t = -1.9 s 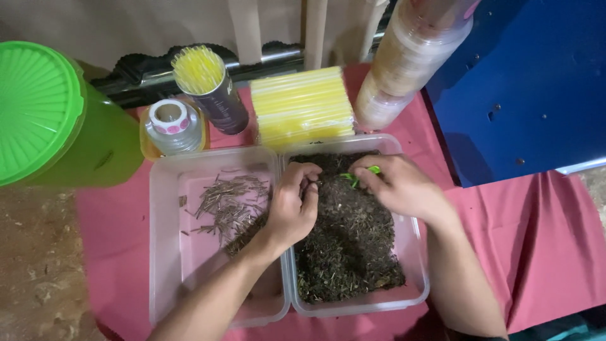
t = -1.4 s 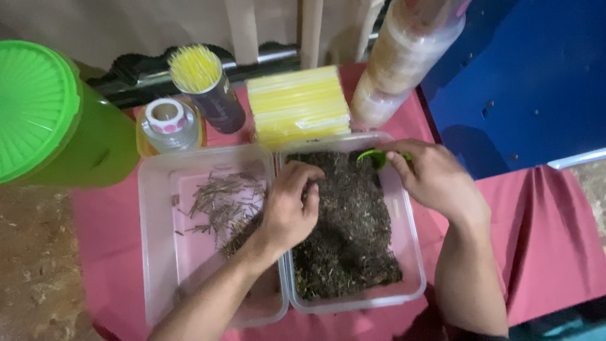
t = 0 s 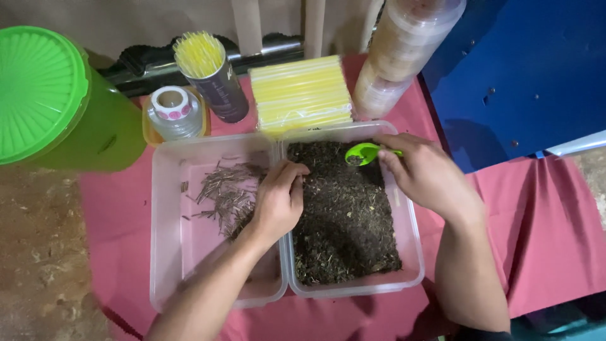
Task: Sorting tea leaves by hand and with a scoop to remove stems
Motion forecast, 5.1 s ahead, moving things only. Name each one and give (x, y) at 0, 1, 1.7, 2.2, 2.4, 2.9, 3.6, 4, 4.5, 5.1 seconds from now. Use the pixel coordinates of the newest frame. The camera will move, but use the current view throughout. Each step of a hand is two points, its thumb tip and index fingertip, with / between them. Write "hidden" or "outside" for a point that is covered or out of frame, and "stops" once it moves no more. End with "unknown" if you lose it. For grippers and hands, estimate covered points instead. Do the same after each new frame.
green plastic scoop: (366, 152) (347, 176) (346, 175) (348, 167) (341, 173) (317, 165) (331, 148) (336, 165) (315, 164) (347, 139)
left hand: (297, 175)/(308, 171) (325, 182)/(311, 181) (315, 175)/(312, 175) (295, 182)/(296, 179) (249, 203)/(250, 197) (296, 199)/(297, 189) (290, 174)/(292, 168) stops
right hand: (377, 154)/(369, 144) (365, 163)/(351, 167) (364, 171)/(352, 166) (367, 167)/(356, 160) (357, 171)/(348, 164) (340, 182)/(329, 177) (349, 159)/(339, 148) (353, 166)/(342, 160) (336, 175)/(323, 168) (369, 163)/(358, 147)

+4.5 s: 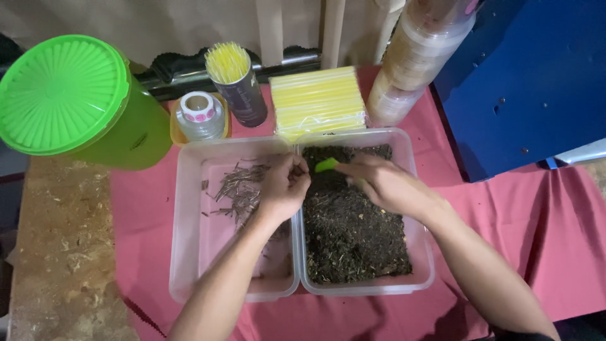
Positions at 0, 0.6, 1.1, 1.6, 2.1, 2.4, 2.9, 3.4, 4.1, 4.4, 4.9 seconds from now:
green plastic scoop: (329, 165) (360, 144) (351, 160) (337, 165) (360, 179) (356, 187) (363, 200) (358, 217) (399, 199) (417, 214) (406, 219)
left hand: (304, 176)/(306, 171) (307, 177)/(308, 170) (307, 176)/(308, 170) (305, 173)/(308, 169) (307, 176)/(307, 171) (306, 175)/(308, 172) (311, 178)/(315, 173) (311, 173)/(318, 168) (310, 180)/(317, 177) stops
right hand: (348, 176)/(336, 169) (380, 167)/(370, 151) (384, 188)/(365, 164) (351, 172)/(336, 168) (371, 179)/(351, 179) (384, 186)/(358, 180) (401, 210)/(381, 199) (392, 220)/(371, 213) (429, 199)/(423, 198) (427, 206)/(442, 213) (427, 216)/(428, 216)

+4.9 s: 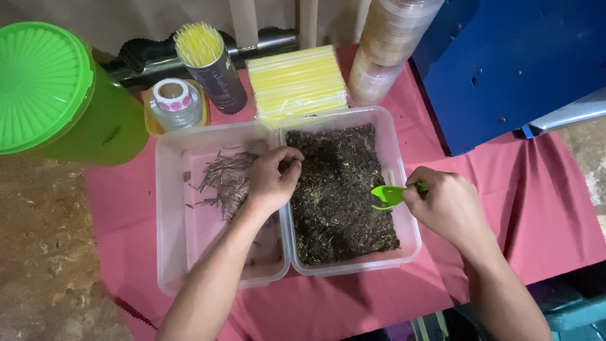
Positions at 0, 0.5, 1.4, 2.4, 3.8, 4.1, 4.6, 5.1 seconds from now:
green plastic scoop: (392, 195) (373, 180) (338, 180) (345, 178) (348, 162) (323, 208) (310, 197) (341, 163)
left hand: (297, 161)/(301, 156) (309, 169)/(311, 168) (315, 176)/(311, 182) (308, 191)/(307, 191) (255, 183)/(258, 183) (296, 170)/(294, 164) (289, 165)/(288, 159) (289, 165)/(288, 161)
right hand: (412, 190)/(413, 190) (403, 177)/(392, 173) (360, 170)/(352, 170) (367, 174)/(359, 170) (362, 154)/(357, 149) (332, 211)/(335, 203) (314, 191)/(319, 187) (346, 160)/(347, 160)

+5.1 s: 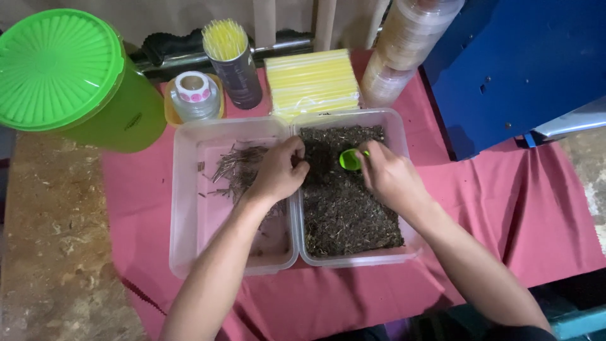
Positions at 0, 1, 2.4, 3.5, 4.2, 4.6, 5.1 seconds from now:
green plastic scoop: (352, 159) (339, 177) (371, 161) (354, 164) (342, 161) stops
left hand: (302, 160)/(301, 155) (306, 162)/(303, 161) (306, 164)/(309, 157) (306, 162)/(313, 158) (318, 169)/(314, 170) (321, 169)/(313, 167) (315, 165)/(314, 164)
right hand: (358, 157)/(358, 157) (342, 175)/(344, 175) (387, 142)/(392, 145) (369, 143)/(367, 149) (365, 144)/(360, 150) (365, 145)/(362, 151) (361, 151)/(357, 152)

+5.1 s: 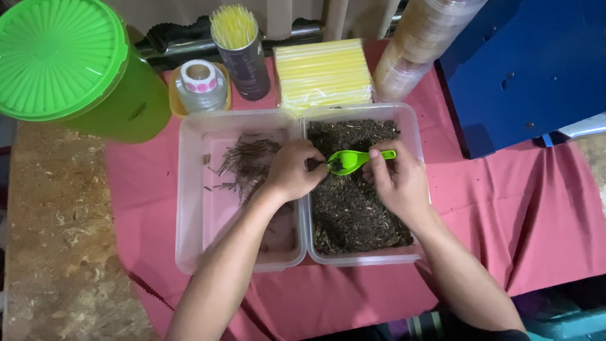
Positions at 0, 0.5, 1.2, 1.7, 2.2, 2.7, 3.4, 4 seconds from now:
green plastic scoop: (353, 160) (360, 157) (359, 160) (359, 153) (366, 150) (372, 158) (346, 153) (361, 156)
left hand: (325, 163)/(323, 161) (326, 160)/(328, 158) (327, 158)/(331, 158) (321, 151)/(321, 153) (287, 177)/(278, 181) (319, 169)/(322, 162) (318, 162)/(317, 154) (320, 171)/(324, 159)
right hand: (374, 151)/(370, 151) (370, 158)/(369, 156) (367, 156)/(367, 154) (370, 159)/(368, 156) (383, 153)/(381, 149) (385, 147)/(388, 146) (361, 138)/(357, 143) (378, 141)/(372, 142)

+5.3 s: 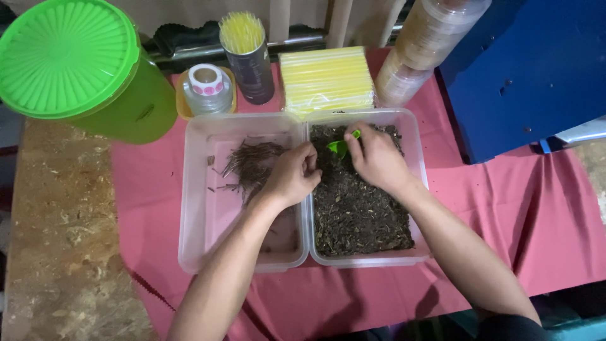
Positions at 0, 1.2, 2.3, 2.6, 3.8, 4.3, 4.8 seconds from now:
green plastic scoop: (339, 145) (341, 153) (344, 154) (343, 155) (364, 156) (336, 183) (376, 169)
left hand: (319, 173)/(315, 167) (317, 163)/(325, 151) (319, 173)/(325, 165) (324, 177)/(325, 170) (303, 172)/(302, 168) (287, 182)/(286, 185) (322, 178)/(325, 174)
right hand: (345, 139)/(343, 140) (357, 134)/(350, 143) (363, 131)/(357, 142) (362, 132)/(356, 142) (375, 153)/(372, 151) (350, 175)/(346, 176) (391, 160)/(392, 159)

